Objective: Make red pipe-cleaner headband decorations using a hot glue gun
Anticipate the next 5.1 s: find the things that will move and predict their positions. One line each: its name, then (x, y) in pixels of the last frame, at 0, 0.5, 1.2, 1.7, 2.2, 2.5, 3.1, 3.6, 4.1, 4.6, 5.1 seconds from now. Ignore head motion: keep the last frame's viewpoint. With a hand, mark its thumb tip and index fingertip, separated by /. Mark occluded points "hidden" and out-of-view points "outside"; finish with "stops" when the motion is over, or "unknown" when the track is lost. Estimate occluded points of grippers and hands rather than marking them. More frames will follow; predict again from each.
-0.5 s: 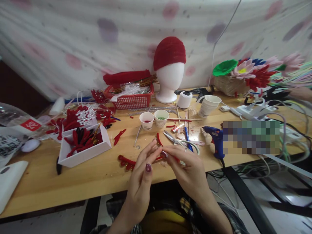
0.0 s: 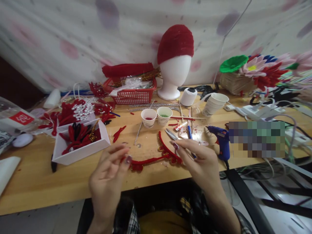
red pipe-cleaner ornament with gold-trimmed loops: (142, 163) (142, 163) (145, 164) (143, 161) (141, 157) (141, 157) (140, 158) (139, 158) stops
left hand: (129, 156)/(128, 151) (118, 157)/(115, 161) (143, 169)/(139, 162) (139, 164)/(137, 159) (138, 160)/(135, 158) (137, 160)/(135, 158) (137, 161)/(134, 157) (136, 162)/(134, 158) (134, 161)/(134, 159) stops
right hand: (177, 146)/(172, 146) (179, 127)/(177, 116) (158, 164)/(160, 163) (157, 160)/(159, 158) (152, 154)/(151, 156) (163, 153)/(162, 155) (214, 133)/(217, 137) (221, 116)/(218, 135) (162, 124)/(166, 119) (173, 104)/(173, 118) (168, 103)/(154, 102)

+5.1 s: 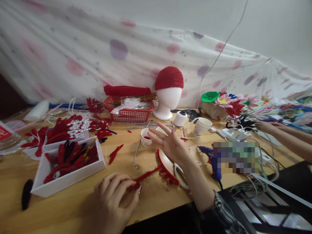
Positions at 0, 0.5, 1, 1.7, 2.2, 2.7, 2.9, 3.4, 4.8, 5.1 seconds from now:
red pipe-cleaner ornament with gold-trimmed loops: (137, 181) (138, 180) (138, 182) (130, 181) (126, 183) (125, 181) stops
left hand: (134, 186)/(134, 185) (127, 179)/(131, 177) (125, 190)/(136, 180) (113, 187)/(113, 178) (112, 186)/(111, 180) (112, 185)/(113, 181) (111, 185)/(112, 181) (112, 186)/(112, 181) (112, 187)/(116, 178) (112, 186)/(116, 179)
right hand: (172, 127)/(157, 125) (170, 128)/(158, 124) (168, 144)/(164, 134) (157, 188)/(151, 174) (125, 196)/(122, 180) (122, 197)/(121, 181) (122, 196)/(120, 181) (126, 192)/(124, 178) (136, 197)/(136, 182) (133, 203)/(134, 181)

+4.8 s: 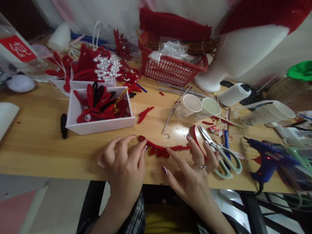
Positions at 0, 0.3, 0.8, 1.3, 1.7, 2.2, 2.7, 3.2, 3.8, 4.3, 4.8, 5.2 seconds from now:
red pipe-cleaner ornament with gold-trimmed loops: (160, 150) (159, 149) (161, 149) (165, 150) (168, 151) (168, 151) (168, 151) (157, 148) (163, 150) (178, 141) (193, 140) (198, 147)
pale green scissors: (218, 149) (218, 149) (218, 149) (218, 149) (218, 149) (218, 149) (218, 149) (218, 149) (218, 149) (218, 149) (220, 151) (259, 160)
left hand: (142, 148)/(146, 141) (142, 147)/(146, 142) (141, 148)/(148, 143) (146, 155)/(151, 138) (149, 152)/(152, 144) (144, 151)/(150, 149) (93, 143)/(86, 140) (135, 148)/(135, 152) (155, 155)/(160, 153) (158, 142)/(164, 143) (169, 144)/(170, 146) (188, 140)/(172, 135)
right hand: (166, 166)/(167, 152) (160, 169)/(164, 151) (175, 165)/(172, 151) (175, 164)/(172, 150) (193, 159)/(194, 162) (198, 161)/(198, 166) (190, 157)/(185, 152) (178, 147)/(172, 144) (182, 152)/(176, 151) (239, 160)/(232, 166) (224, 157)/(221, 156) (265, 170)/(249, 151)

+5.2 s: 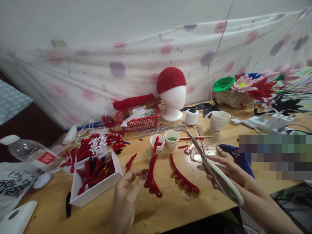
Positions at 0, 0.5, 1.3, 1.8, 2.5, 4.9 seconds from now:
red pipe-cleaner ornament with gold-trimmed loops: (151, 177) (159, 186) (157, 185) (143, 179) (158, 180) (145, 188)
pale green scissors: (211, 165) (194, 184) (192, 177) (195, 172) hidden (196, 175)
left hand: (145, 175)/(143, 174) (155, 178)/(152, 182) (153, 177)/(150, 181) (140, 173)/(138, 174) (151, 185)/(154, 187) (137, 186)/(136, 186)
right hand: (211, 173)/(204, 161) (191, 211)/(181, 173) (185, 181)/(184, 175) (200, 178)/(192, 169) (177, 164)/(176, 170) unknown

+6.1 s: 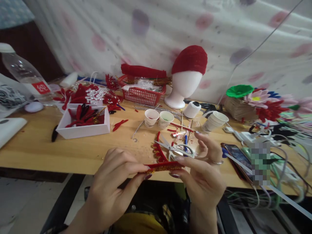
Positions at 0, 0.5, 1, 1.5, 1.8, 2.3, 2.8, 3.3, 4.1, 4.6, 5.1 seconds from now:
red pipe-cleaner ornament with gold-trimmed loops: (158, 167) (154, 164) (145, 162) (148, 156) (147, 157) (126, 145) (138, 147) (149, 149) (117, 143) (117, 140) (125, 144)
left hand: (144, 170)/(147, 172) (140, 167)/(147, 171) (131, 161)/(142, 169) (131, 159)/(139, 160) (133, 159)/(140, 160) (119, 142)/(118, 141) unknown
right hand: (174, 164)/(177, 160) (173, 163)/(177, 164) (171, 159)/(177, 170) (168, 159)/(176, 160) (170, 159)/(171, 165) (194, 154)/(182, 161) (174, 151)/(175, 145) (150, 157)/(148, 159) (155, 148)/(153, 154) (163, 142)/(166, 145) (173, 136)/(172, 149)

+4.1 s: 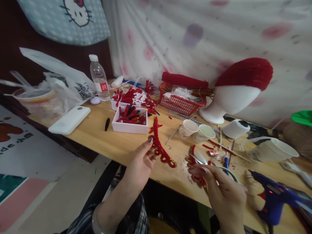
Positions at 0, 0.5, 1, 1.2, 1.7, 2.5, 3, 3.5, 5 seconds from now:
red pipe-cleaner ornament with gold-trimmed loops: (159, 148) (160, 145) (161, 150) (158, 149) (154, 148) (154, 148) (152, 144) (151, 144) hidden
thin red pipe-cleaner strip: (222, 148) (222, 148) (222, 148) (222, 148) (222, 148) (222, 148) (222, 148) (222, 148) (238, 128)
left hand: (154, 140)/(149, 140) (156, 143)/(152, 145) (158, 150)/(155, 153) (152, 149)/(150, 155) (191, 160)/(192, 150) (170, 158)/(180, 160) (170, 155)/(167, 167) (172, 157)/(171, 162) unknown
right hand: (202, 166)/(196, 170) (208, 162)/(210, 165) (222, 158)/(215, 172) (227, 161)/(223, 183) (227, 150)/(201, 156) (250, 169)/(232, 171) (255, 160)/(238, 161) (218, 166)/(214, 164) (259, 141)/(257, 138)

